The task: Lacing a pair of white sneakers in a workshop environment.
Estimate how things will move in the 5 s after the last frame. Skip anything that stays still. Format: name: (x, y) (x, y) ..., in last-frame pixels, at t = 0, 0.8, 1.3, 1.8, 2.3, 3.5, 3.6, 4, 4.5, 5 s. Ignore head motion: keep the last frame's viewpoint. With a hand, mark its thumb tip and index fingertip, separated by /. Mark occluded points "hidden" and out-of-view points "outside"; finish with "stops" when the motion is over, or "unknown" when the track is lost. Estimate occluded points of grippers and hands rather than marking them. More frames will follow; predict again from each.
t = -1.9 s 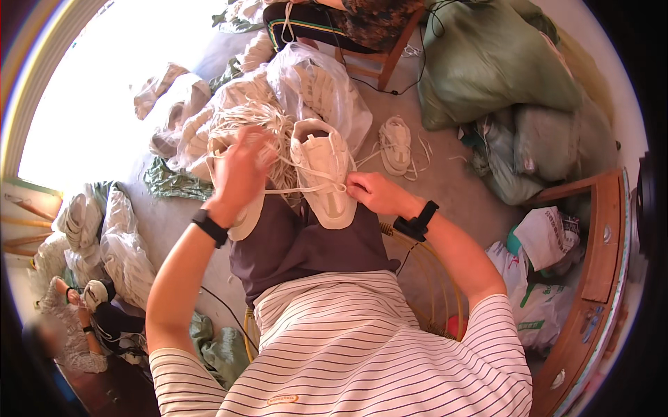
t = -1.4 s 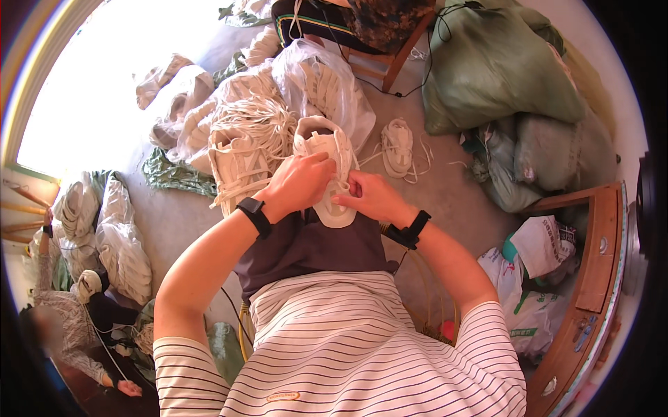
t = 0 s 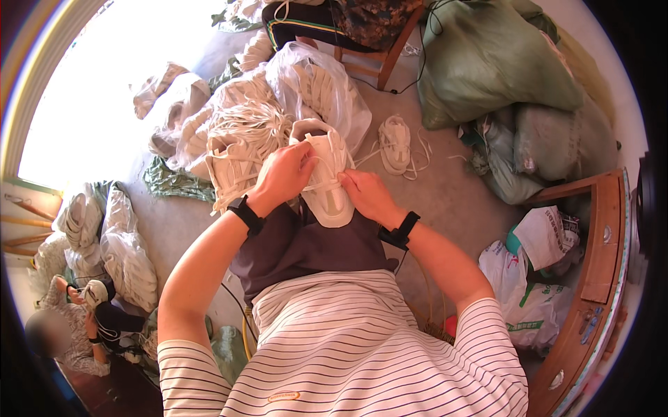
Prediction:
white sneaker: (324, 173) (317, 173) (317, 171) (323, 169) (318, 170) (314, 173) (314, 173) (314, 172) (312, 174) (306, 179)
white flat shoelace: (322, 187) (318, 185) (261, 194) (268, 192) (261, 193) (247, 198) (247, 198) (247, 197) (285, 198) (285, 225)
left hand: (317, 158)/(312, 157) (311, 176)/(308, 172) (329, 182)/(329, 177) (330, 171)/(326, 170) (330, 178)/(328, 173) (314, 173)/(308, 172) (313, 172)/(307, 171) (309, 165)/(305, 166) (327, 214)/(319, 214) (357, 278)/(342, 277)
right hand: (344, 174)/(349, 183) (329, 187)/(355, 193) (330, 194)/(356, 194) (335, 187)/(359, 190) (331, 190)/(353, 190) (326, 192)/(353, 193) (326, 192)/(353, 193) (325, 190)/(352, 191) (330, 194)/(351, 194) (333, 213)/(347, 215)

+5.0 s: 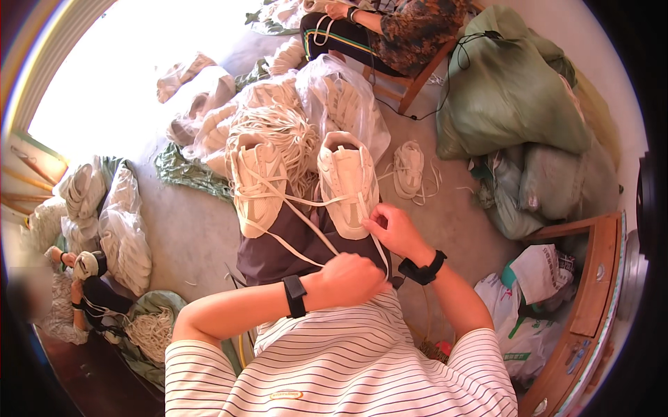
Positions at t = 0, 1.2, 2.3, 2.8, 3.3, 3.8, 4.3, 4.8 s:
white flat shoelace: (324, 224) (315, 211) (202, 208) (168, 221) (166, 226) (164, 224) (185, 217) (201, 205)
left hand: (385, 280)/(370, 278) (287, 221)/(288, 211) (65, 221)/(66, 224) (41, 249)/(42, 249) (38, 253)/(36, 257) (37, 249)/(37, 251) (45, 243)/(44, 245) (50, 222)/(47, 226)
right hand: (369, 219)/(379, 223) (363, 180)/(384, 150) (371, 193)/(391, 159) (361, 197)/(378, 162) unknown

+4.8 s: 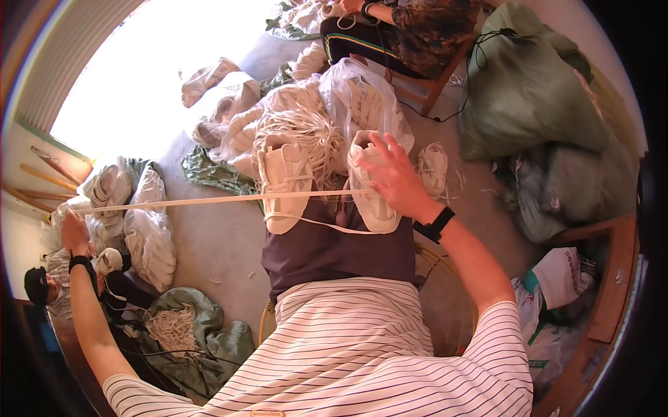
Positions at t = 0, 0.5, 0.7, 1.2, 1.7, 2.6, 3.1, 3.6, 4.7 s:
white flat shoelace: (230, 199) (286, 221) (341, 256) (288, 273) (292, 279) (335, 280) (325, 285) (328, 239) (325, 248)
left hand: (79, 208)/(76, 211) (168, 171)/(169, 166) (289, 196)/(292, 196) (338, 194)/(336, 197) (339, 196)/(335, 201) (343, 200)/(340, 199) (339, 194)/(337, 201) (347, 192)/(347, 202) (350, 194)/(354, 174)
right hand: (378, 183)/(369, 159) (349, 262)/(359, 253) (312, 369)/(326, 349) (296, 357)/(298, 342) (307, 362)/(311, 347) (315, 363)/(314, 349) (315, 357)/(316, 343) (310, 300)/(303, 284) (364, 174)/(388, 149)

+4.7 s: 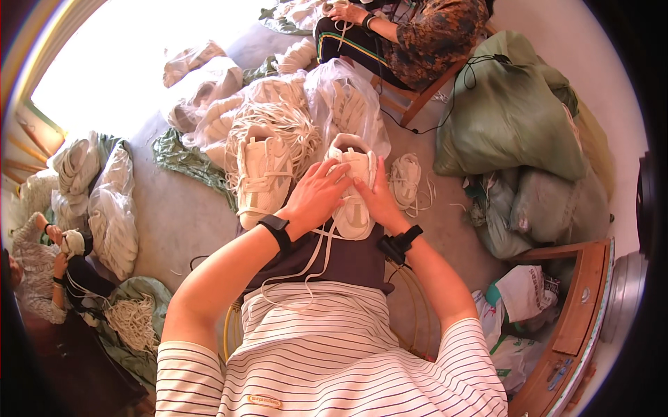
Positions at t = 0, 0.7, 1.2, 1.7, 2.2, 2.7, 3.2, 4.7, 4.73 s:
white flat shoelace: (316, 252) (321, 254) (323, 257) (321, 257) (319, 240) (329, 244) (319, 238) (362, 193) (360, 192)
left hand: (345, 197)/(354, 178) (349, 208)/(357, 190) (352, 195)/(348, 192) (351, 196)/(347, 194) (361, 173)/(356, 176) (348, 202)/(338, 198) (341, 197)/(344, 205) stops
right hand: (359, 177)/(383, 155) (363, 182)/(387, 157) (363, 183)/(389, 159) (361, 185)/(387, 160) (361, 182)/(383, 157) (362, 193)/(356, 180) (356, 195)/(357, 191) (382, 178)/(381, 173) (372, 184)/(373, 179)

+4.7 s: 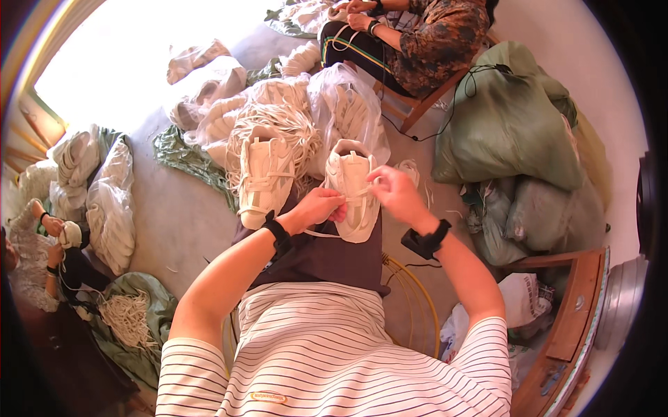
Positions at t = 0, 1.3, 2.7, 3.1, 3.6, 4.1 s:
white flat shoelace: (363, 192) (396, 171) (408, 172) (360, 230) (336, 256) (340, 251)
left hand: (346, 195)/(348, 208) (350, 220)/(353, 181) (367, 211)/(358, 170) (344, 190)/(348, 181) (368, 196)/(359, 194) (366, 188)/(360, 188)
right hand: (376, 184)/(377, 179) (431, 140)/(436, 153) (452, 144)/(446, 161) (389, 265)/(392, 270) (354, 312)/(349, 306) (380, 201)/(399, 173)

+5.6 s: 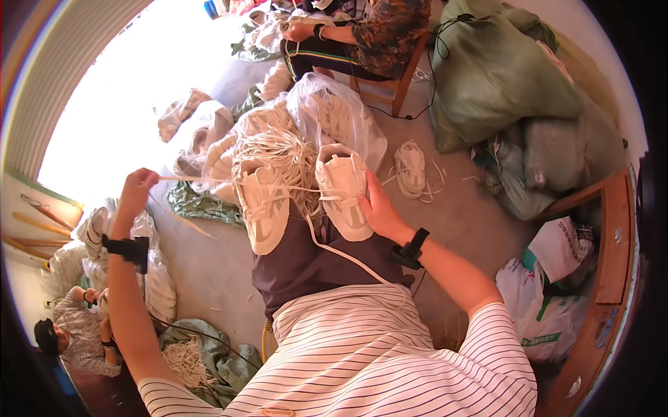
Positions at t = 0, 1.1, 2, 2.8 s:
white sneaker: (343, 192) hidden hidden (318, 209)
white flat shoelace: (287, 188) (267, 183) (203, 204) (192, 213)
left hand: (157, 173)/(158, 176) (172, 171)/(172, 171) (65, 211)/(66, 215) (58, 220)/(58, 220)

